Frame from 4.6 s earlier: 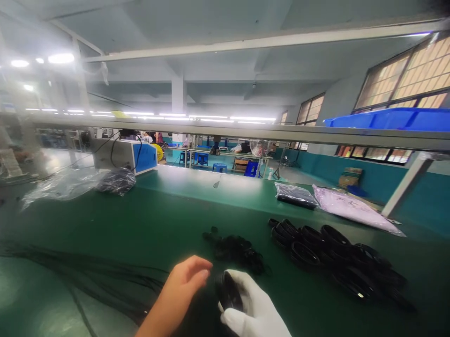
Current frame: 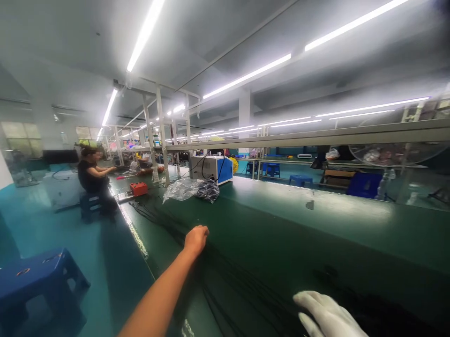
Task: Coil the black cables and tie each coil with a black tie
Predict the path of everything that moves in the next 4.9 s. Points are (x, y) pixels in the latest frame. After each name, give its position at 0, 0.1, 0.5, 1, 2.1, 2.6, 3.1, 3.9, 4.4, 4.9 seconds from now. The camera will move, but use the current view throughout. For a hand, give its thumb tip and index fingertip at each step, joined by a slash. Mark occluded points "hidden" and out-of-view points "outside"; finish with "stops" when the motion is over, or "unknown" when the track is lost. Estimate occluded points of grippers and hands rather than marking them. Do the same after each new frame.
black cable: hidden hidden hidden hidden (253, 287) outside outside outside hidden outside
left hand: (207, 238)/(206, 233) (212, 240)/(211, 235) (213, 243)/(212, 237) (206, 231)/(204, 225) (251, 273)/(248, 268) (305, 272)/(319, 285) outside outside unknown

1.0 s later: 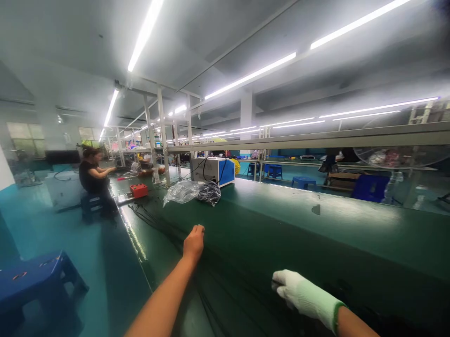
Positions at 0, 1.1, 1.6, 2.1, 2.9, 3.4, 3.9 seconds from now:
black cable: hidden (257, 300) outside hidden outside hidden hidden
left hand: (207, 237)/(205, 231) (255, 285)/(252, 279) (319, 292)/(335, 308) outside outside unknown
right hand: (281, 292)/(278, 294) (324, 297)/(314, 295) outside outside unknown

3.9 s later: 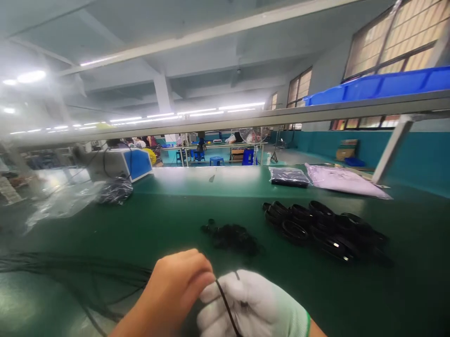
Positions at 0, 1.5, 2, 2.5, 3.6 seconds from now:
black cable: (226, 304) (235, 292) (224, 302) (229, 291) (226, 291)
left hand: (210, 279)/(209, 291) (203, 289)/(208, 301) (224, 315)/(208, 316) (199, 280)/(205, 291) (197, 284)/(205, 294)
right hand: (228, 279)/(208, 296) (237, 277)/(220, 278) (217, 304)/(209, 302) (234, 283)/(210, 275) (227, 280)/(219, 281)

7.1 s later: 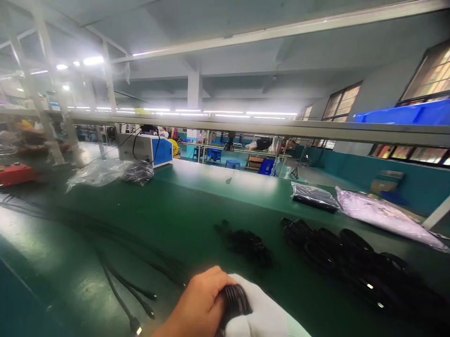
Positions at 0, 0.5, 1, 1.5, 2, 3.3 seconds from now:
black cable: (235, 305) (234, 306) (232, 311) (239, 297) (234, 304) (241, 304)
left hand: (221, 294)/(238, 295) (220, 293)/(231, 280) (224, 300)/(227, 287) (215, 294)/(216, 302) (220, 294)/(222, 301) (214, 270)/(217, 265)
right hand: (225, 328)/(219, 298) (227, 305)/(215, 301) (217, 324)/(208, 313) (233, 287)/(222, 284) (226, 299)/(212, 296) (233, 295)/(224, 287)

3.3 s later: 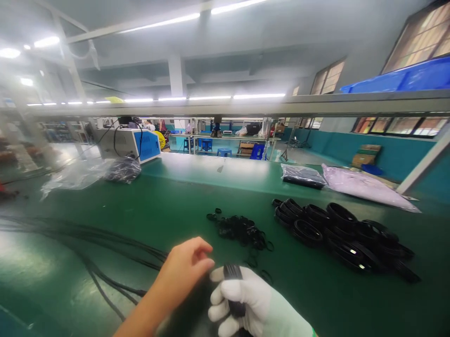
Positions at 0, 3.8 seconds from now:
black cable: (234, 290) (252, 279)
left hand: (208, 261)/(211, 255) (228, 268)/(226, 272)

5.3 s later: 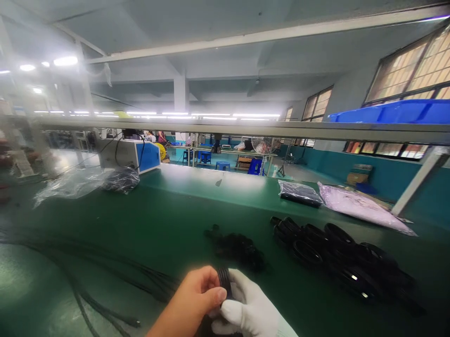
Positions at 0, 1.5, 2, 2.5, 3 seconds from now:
left hand: (226, 293)/(220, 293) (208, 280)/(220, 275) (207, 279)/(220, 277) (205, 275)/(212, 277) (210, 276)/(217, 266)
right hand: (226, 306)/(214, 280) (223, 303)/(211, 275) (217, 310)/(209, 281) (227, 271)/(210, 280) (227, 276)/(214, 276)

